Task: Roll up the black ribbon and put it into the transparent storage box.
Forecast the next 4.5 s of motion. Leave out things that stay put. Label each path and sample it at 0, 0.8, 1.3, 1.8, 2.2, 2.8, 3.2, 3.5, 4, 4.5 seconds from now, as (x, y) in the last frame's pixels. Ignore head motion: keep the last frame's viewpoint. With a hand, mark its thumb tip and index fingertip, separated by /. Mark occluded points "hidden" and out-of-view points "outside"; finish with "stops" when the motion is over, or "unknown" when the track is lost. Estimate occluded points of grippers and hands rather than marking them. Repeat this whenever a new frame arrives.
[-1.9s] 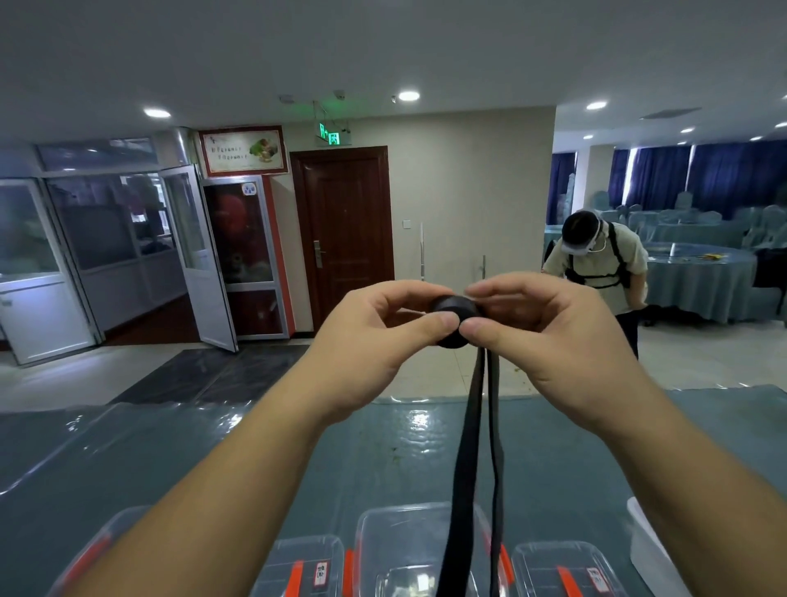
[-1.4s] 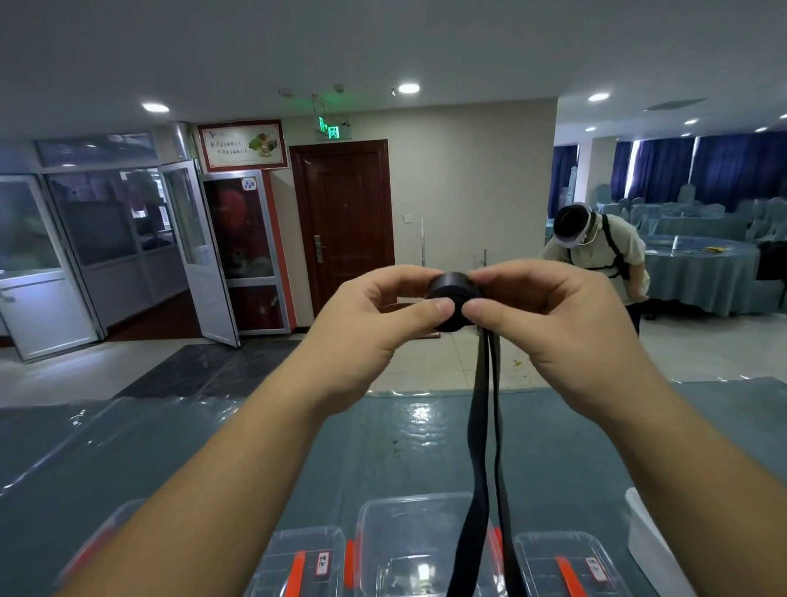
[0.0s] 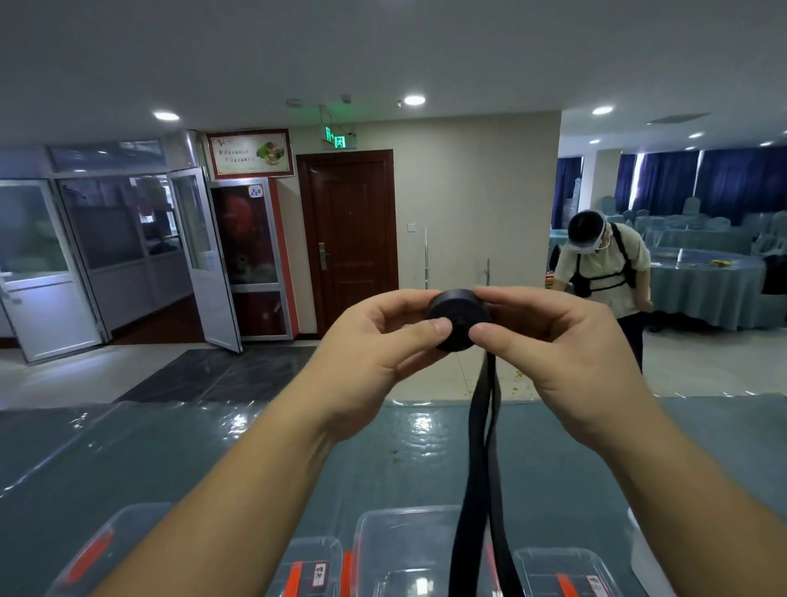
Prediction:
wide black ribbon: (457, 320) (458, 310) (458, 320) (460, 333) (460, 318) (460, 301) (454, 289) (458, 305) (460, 306) (469, 318)
left hand: (442, 336)/(451, 308) (444, 312)/(446, 291) (455, 328)/(454, 304) (457, 333)/(463, 310) (454, 317)/(457, 282) (454, 308)/(454, 282) (442, 299)/(444, 273) (448, 317)/(452, 285) (446, 312)/(448, 286) (465, 317)/(466, 292)
right hand: (484, 332)/(478, 293) (484, 323)/(484, 286) (484, 326)/(479, 288) (485, 335)/(477, 300) (488, 319)/(480, 281) (496, 308)/(490, 268) (490, 300)/(482, 260) (491, 310)/(483, 271) (494, 310)/(485, 270) (499, 315)/(488, 278)

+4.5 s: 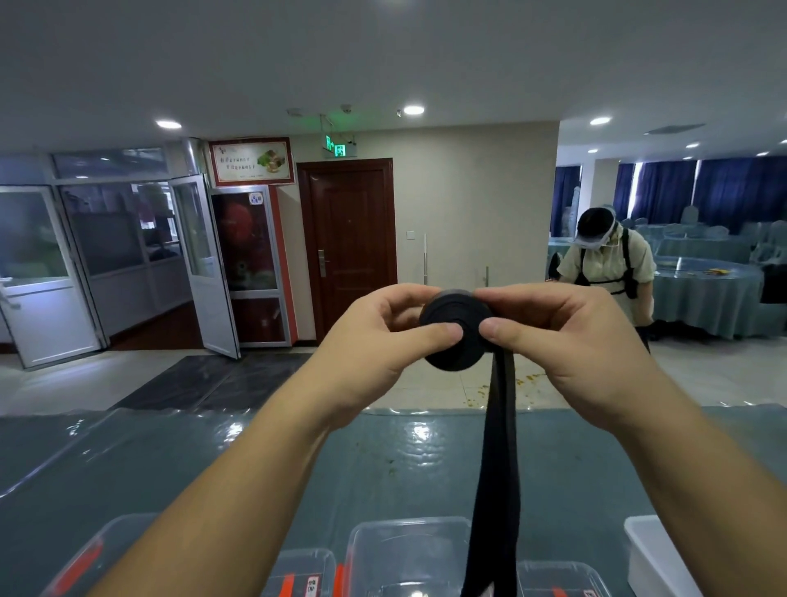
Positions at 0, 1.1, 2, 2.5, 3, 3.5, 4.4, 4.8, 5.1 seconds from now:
wide black ribbon: (456, 331) (448, 317) (445, 312) (441, 313) (440, 328) (441, 311) (443, 328) (438, 330) (442, 336)
left hand: (452, 331)/(453, 305) (439, 315)/(439, 291) (447, 321)/(441, 290) (435, 319)/(433, 290) (430, 328)/(435, 302) (434, 322)/(435, 293) (450, 334)/(442, 300) (437, 333)/(437, 299) (438, 344)/(436, 310)
right hand: (485, 329)/(474, 292) (482, 315)/(473, 281) (485, 311)/(478, 273) (478, 315)/(475, 280) (472, 324)/(469, 287) (486, 312)/(484, 273) (487, 317)/(479, 280) (476, 317)/(473, 283) (479, 325)/(477, 290)

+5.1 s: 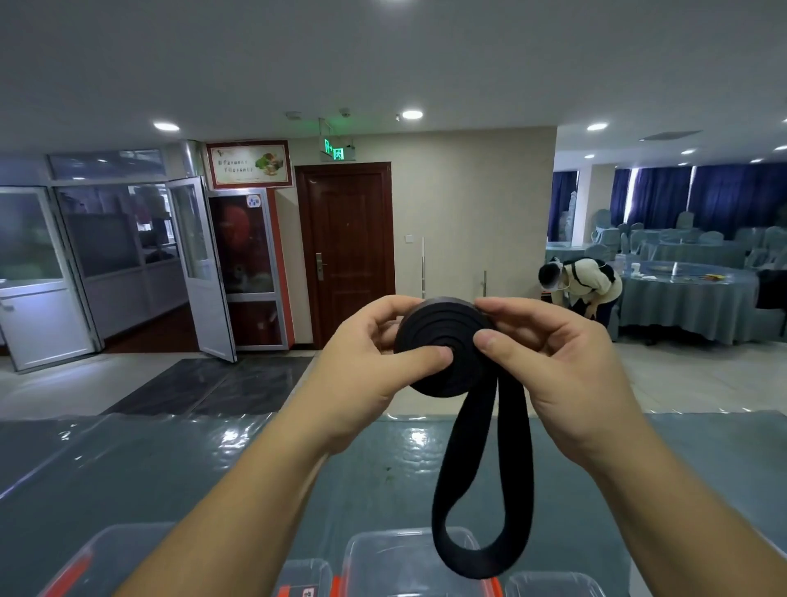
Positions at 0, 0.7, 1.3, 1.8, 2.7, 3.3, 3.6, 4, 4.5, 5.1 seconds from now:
wide black ribbon: (444, 347) (442, 353) (443, 351) (450, 376) (386, 350) (382, 361) (378, 367) (399, 382) (432, 395) (451, 392)
left hand: (440, 355)/(438, 320) (439, 354)/(439, 325) (441, 354)/(439, 323) (446, 367)/(441, 320) (383, 336)/(380, 307) (380, 349)/(376, 318) (373, 356)/(368, 324) (399, 372)/(404, 336) (429, 387)/(435, 342) (441, 391)/(445, 363)
right hand: (483, 337)/(481, 300) (482, 356)/(479, 318) (490, 350)/(481, 312) (490, 361)/(479, 329) (490, 436)/(477, 442) (511, 408)/(496, 402) (534, 412)/(519, 412) (528, 397)/(514, 392) (466, 378)/(455, 349) (483, 374)/(475, 342)

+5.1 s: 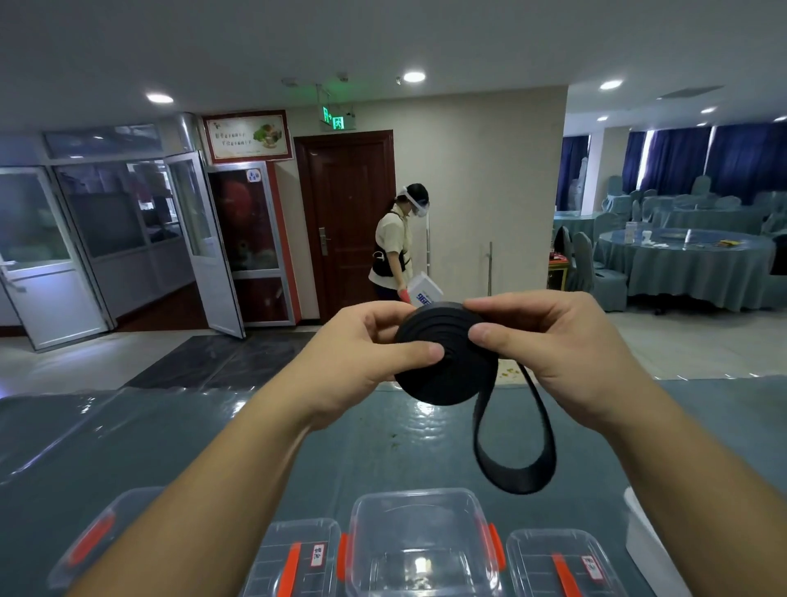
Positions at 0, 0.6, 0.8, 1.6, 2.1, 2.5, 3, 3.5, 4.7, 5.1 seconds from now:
wide black ribbon: (445, 353) (437, 320) (436, 331) (448, 330) (469, 349) (475, 394) (490, 407) (480, 493) (415, 540) (419, 567)
left hand: (436, 353)/(440, 325) (427, 326)/(425, 304) (430, 335)/(429, 308) (441, 334)/(435, 316) (453, 338)/(454, 331) (468, 383)/(469, 373) (475, 398)/(482, 397) (468, 485)/(470, 482) (404, 534)/(406, 536) (407, 558)/(401, 559)
right hand: (478, 334)/(469, 301) (485, 313)/(477, 277) (483, 318)/(475, 283) (495, 317)/(490, 295) (509, 330)/(502, 312) (509, 363)/(512, 357) (554, 402)/(539, 402) (515, 505)/(512, 475) (434, 537)/(431, 525) (437, 567)/(427, 554)

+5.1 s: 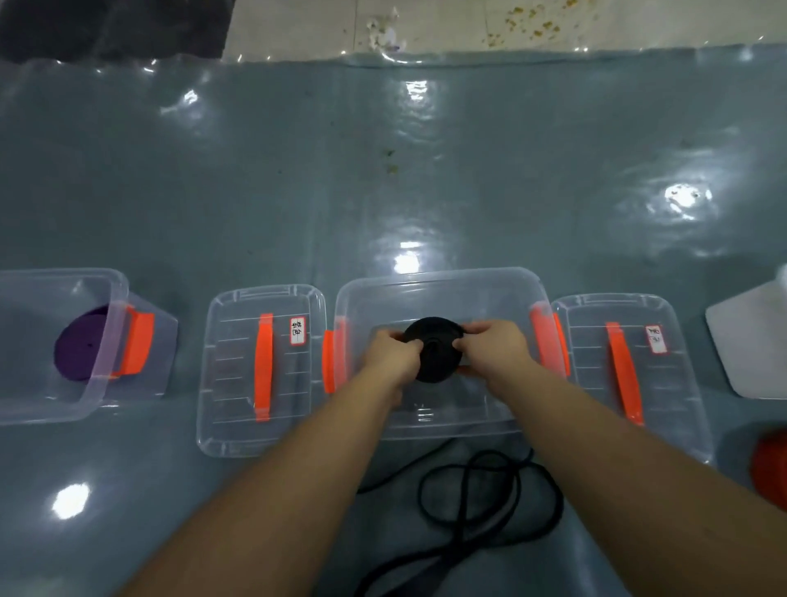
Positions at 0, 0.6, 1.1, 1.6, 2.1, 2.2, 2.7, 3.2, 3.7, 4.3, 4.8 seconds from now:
narrow black ribbon: (467, 522) (467, 522) (467, 522) (467, 522) (467, 522) (467, 522) (437, 508) (438, 532) outside hidden hidden
left hand: (419, 341)/(409, 335) (414, 338)/(403, 334) (409, 348)/(394, 341) (433, 380)/(445, 366) (417, 513)/(433, 509) (407, 547)/(419, 534) outside outside/(405, 590) unknown
right hand: (460, 352)/(446, 336) (455, 348)/(442, 328) (453, 341)/(453, 345) (468, 365)/(454, 345) (471, 513)/(452, 514) (473, 545)/(456, 546) outside (522, 590)/(502, 584) unknown

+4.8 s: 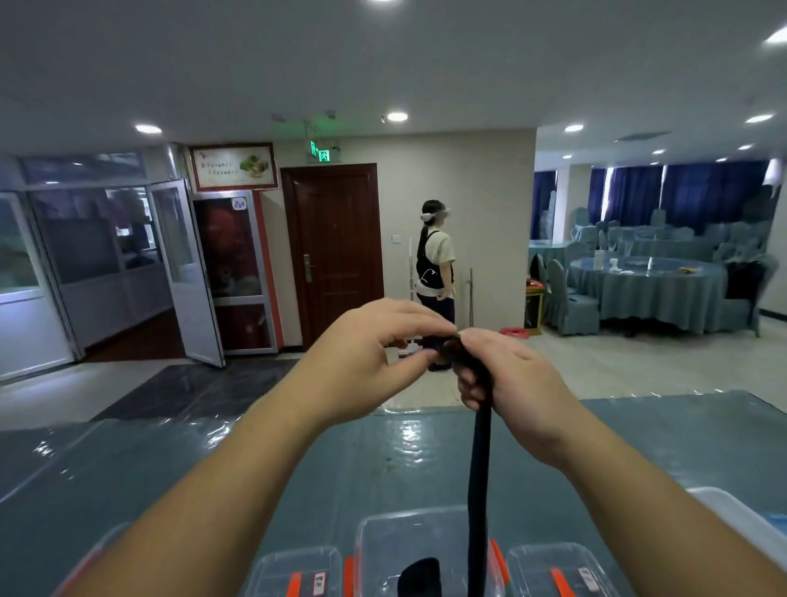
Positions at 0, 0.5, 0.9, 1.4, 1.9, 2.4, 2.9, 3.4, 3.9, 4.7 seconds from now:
narrow black ribbon: (473, 382) (462, 351) (462, 351) (447, 348) (455, 350) (449, 352) (456, 356) stops
left hand: (431, 348)/(454, 328) (429, 324)/(435, 309) (436, 352)/(442, 335) (436, 354)/(439, 332) (441, 366)/(446, 319) (458, 365)/(442, 343) (444, 363)/(445, 340) (446, 361)/(455, 354) (449, 371)/(451, 355) (447, 373)/(452, 356)
right hand: (463, 333)/(436, 366) (460, 336)/(441, 342) (461, 342)/(438, 347) (464, 354)/(455, 340) (461, 352)/(464, 331) (458, 353)/(456, 341) (460, 365)/(470, 352) (471, 363)/(476, 347) (467, 366)/(467, 343) (476, 368)/(471, 342)

